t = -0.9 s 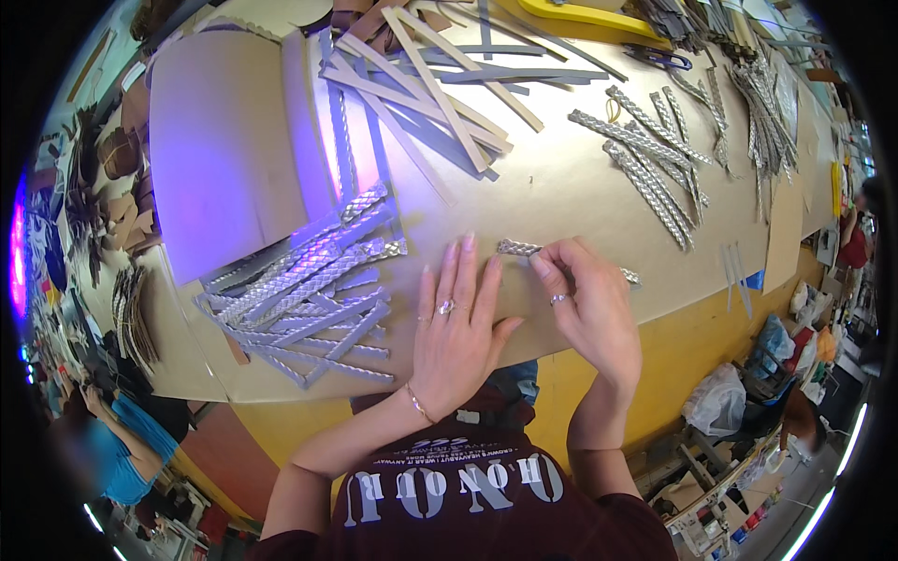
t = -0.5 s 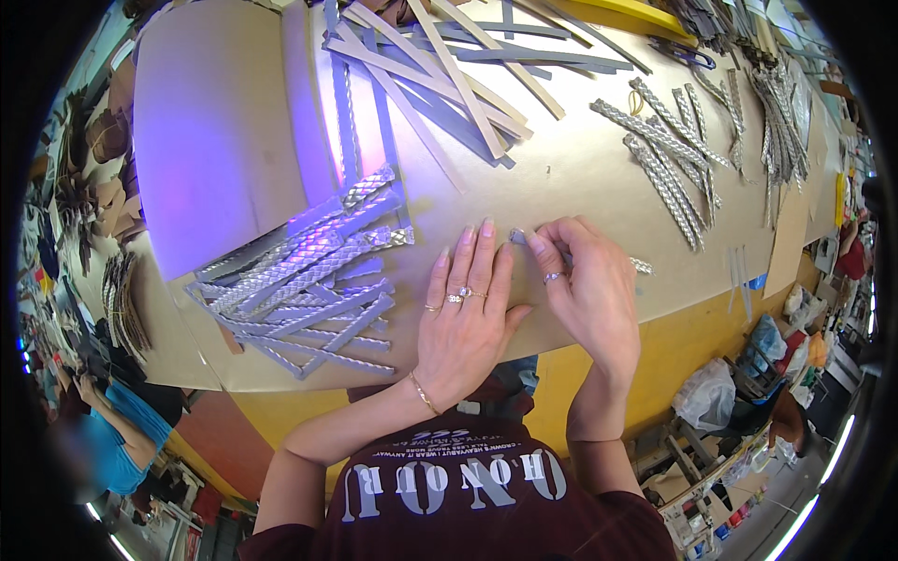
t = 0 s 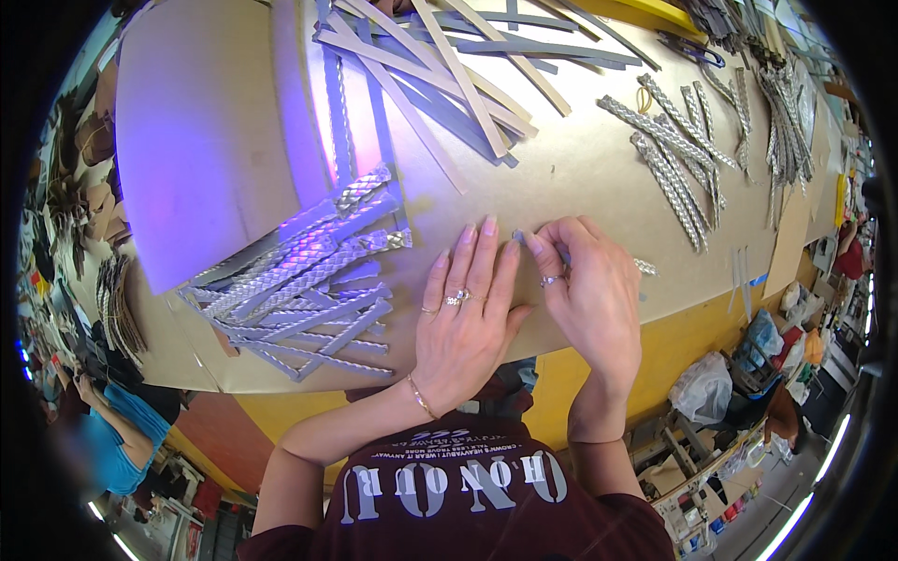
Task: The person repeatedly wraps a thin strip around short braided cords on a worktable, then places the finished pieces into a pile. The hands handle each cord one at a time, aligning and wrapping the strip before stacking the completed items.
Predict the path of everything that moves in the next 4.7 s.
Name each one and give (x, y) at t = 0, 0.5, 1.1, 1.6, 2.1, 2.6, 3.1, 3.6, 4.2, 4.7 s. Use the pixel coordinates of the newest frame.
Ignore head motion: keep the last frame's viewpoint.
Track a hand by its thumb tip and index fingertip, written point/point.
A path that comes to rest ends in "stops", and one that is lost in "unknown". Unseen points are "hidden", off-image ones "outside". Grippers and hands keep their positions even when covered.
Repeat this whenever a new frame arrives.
silver braided cord: (578, 250) (574, 245) (566, 247) (566, 243) (575, 243) (574, 244) (505, 248) stops
thin gray strip: (570, 257) (576, 254) (572, 256) (575, 252) (574, 249) (572, 250) (503, 255) stops
left hand: (517, 310)/(507, 244) (520, 302)/(507, 238) (514, 304)/(505, 238) (537, 313)/(533, 242) (541, 301)/(534, 235) (548, 301)/(553, 246) (501, 317)/(490, 250) (505, 321)/(481, 245) (511, 324)/(511, 254) (513, 321)/(521, 254)
right hand: (534, 236)/(549, 245) (560, 249)/(570, 254) (556, 250)/(569, 254) (558, 240)/(572, 244) (592, 255)/(594, 258) (587, 255)/(591, 259) (521, 257)/(526, 257) (552, 271)/(562, 275) (548, 265)/(561, 271) (582, 271)/(592, 276)

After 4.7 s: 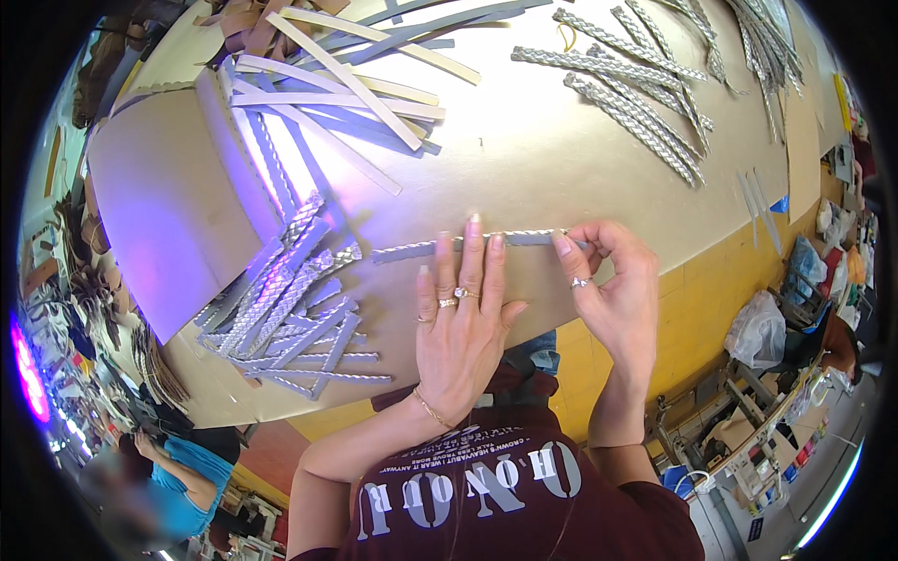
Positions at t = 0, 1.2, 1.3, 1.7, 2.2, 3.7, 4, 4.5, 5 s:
silver braided cord: (474, 236) (477, 235) (477, 234) (476, 234) (479, 233) (477, 246) (233, 279) hidden hidden
thin gray strip: (474, 243) (477, 241) (478, 241) (477, 240) (480, 239) (478, 250) (236, 280) hidden hidden
silver braided cord: (634, 126) (634, 126) (634, 126) (634, 126) (634, 126) (634, 126) (624, 128) (545, 256) (516, 247)
left hand: (511, 306)/(495, 237) (527, 294)/(526, 233) (528, 294)/(527, 233) (526, 294)/(526, 234) (529, 293)/(530, 233) (447, 265)/(441, 252) (253, 339)/(212, 325) (529, 292)/(513, 214) (485, 267)/(477, 200)
right hand: (559, 240)/(575, 242) (566, 237)/(577, 244) (568, 238)/(579, 244) (566, 235)/(577, 244) (566, 239)/(580, 247) (641, 206)/(653, 188) (604, 147)/(616, 128) (678, 228)/(692, 218) (737, 198)/(736, 209)

